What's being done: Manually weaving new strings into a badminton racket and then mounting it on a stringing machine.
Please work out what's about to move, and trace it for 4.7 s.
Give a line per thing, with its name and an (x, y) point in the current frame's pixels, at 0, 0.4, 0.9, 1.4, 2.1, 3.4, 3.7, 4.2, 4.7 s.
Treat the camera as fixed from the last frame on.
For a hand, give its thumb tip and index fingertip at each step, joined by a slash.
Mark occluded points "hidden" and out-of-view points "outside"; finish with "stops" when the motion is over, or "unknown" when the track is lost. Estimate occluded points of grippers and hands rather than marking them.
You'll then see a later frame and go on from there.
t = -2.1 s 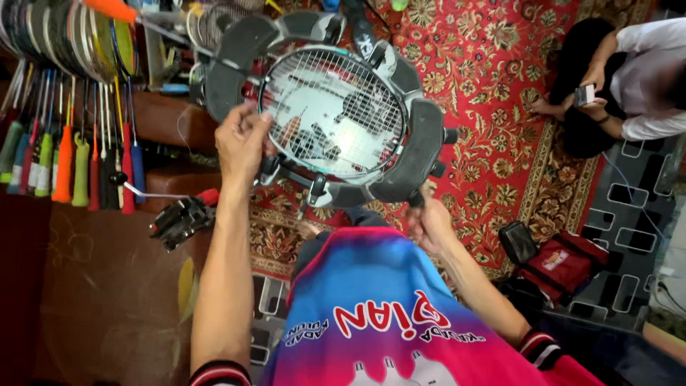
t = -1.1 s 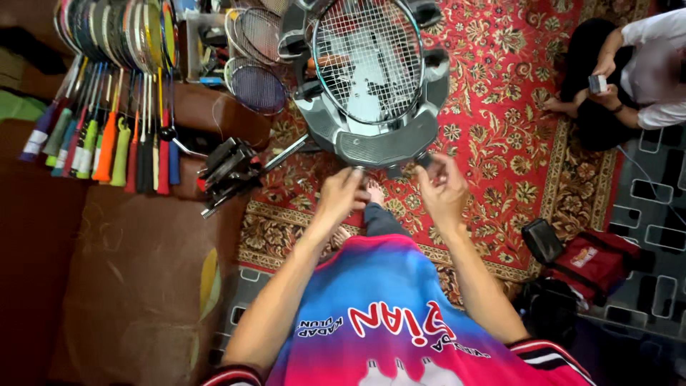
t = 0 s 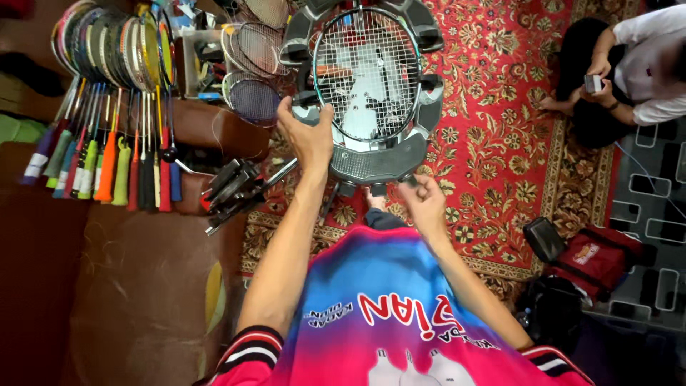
grey stringing machine turntable: (367, 84) (368, 85) (366, 91) (363, 96) (368, 98) (367, 94) (366, 94) (367, 89) (368, 79)
left hand: (332, 108)/(289, 99) (325, 176)/(328, 180) (343, 196)/(340, 196) (346, 193)/(334, 188) (345, 189)/(342, 189) (350, 191)/(338, 188) (336, 184)/(341, 189) (363, 191)/(350, 192) (357, 164)/(348, 151)
right hand: (407, 185)/(410, 182) (410, 178)/(402, 193) (388, 196)/(409, 185) (391, 193)/(400, 187) (409, 180)/(403, 188) (401, 190)/(404, 192) (402, 189)/(405, 195) (405, 185)/(417, 182) (458, 142)/(462, 139)

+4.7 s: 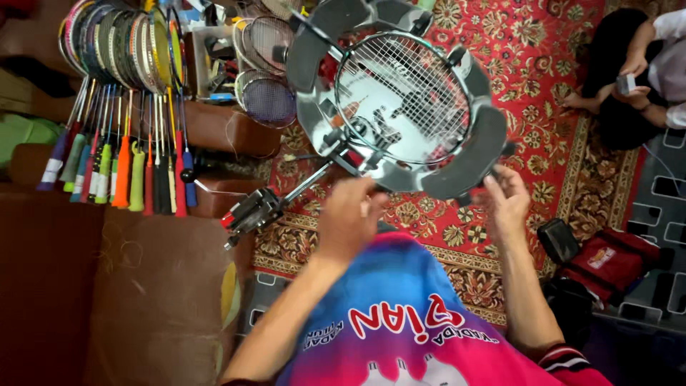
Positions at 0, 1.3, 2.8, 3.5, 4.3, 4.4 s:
grey stringing machine turntable: (397, 99) (355, 140) (378, 127) (379, 128) (379, 131) (376, 134)
teal badminton racket with orange grip: (403, 99) (342, 140) (388, 111) stops
left hand: (387, 201)/(378, 185) (264, 258)/(255, 247) (325, 194)/(315, 181) (314, 190)/(320, 191) (318, 198)/(313, 186) (316, 200)/(312, 188)
right hand: (492, 172)/(495, 167) (346, 220)/(338, 215) (392, 217)/(367, 217) (386, 214)/(370, 214) (374, 212)/(380, 213) (383, 214)/(367, 216)

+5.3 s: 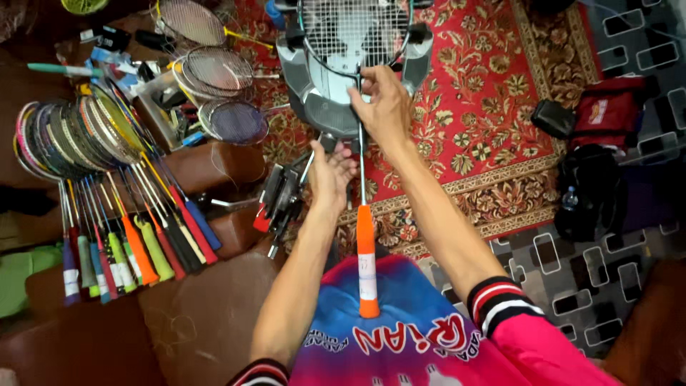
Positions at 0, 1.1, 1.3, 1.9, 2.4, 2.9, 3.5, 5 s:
grey stringing machine turntable: (356, 51) (355, 59) (355, 58) (357, 59) (353, 59) (354, 60) (349, 60) (357, 32)
teal badminton racket with orange grip: (356, 24) (355, 30) (355, 30) (355, 30) (355, 30) (355, 30) (355, 30) (361, 6)
left hand: (316, 140)/(336, 144) (325, 145)/(330, 146) (338, 148)/(323, 143) (315, 140)/(329, 144) (335, 144)/(321, 139) (332, 145)/(326, 141) (333, 145)/(298, 115) (246, 91)/(241, 71)
right hand: (350, 92)/(368, 75) (400, 134)/(398, 138) (385, 143)/(395, 140) (382, 147)/(392, 145) (381, 151)/(392, 148) (392, 138)/(386, 154) (380, 135)/(367, 153) outside

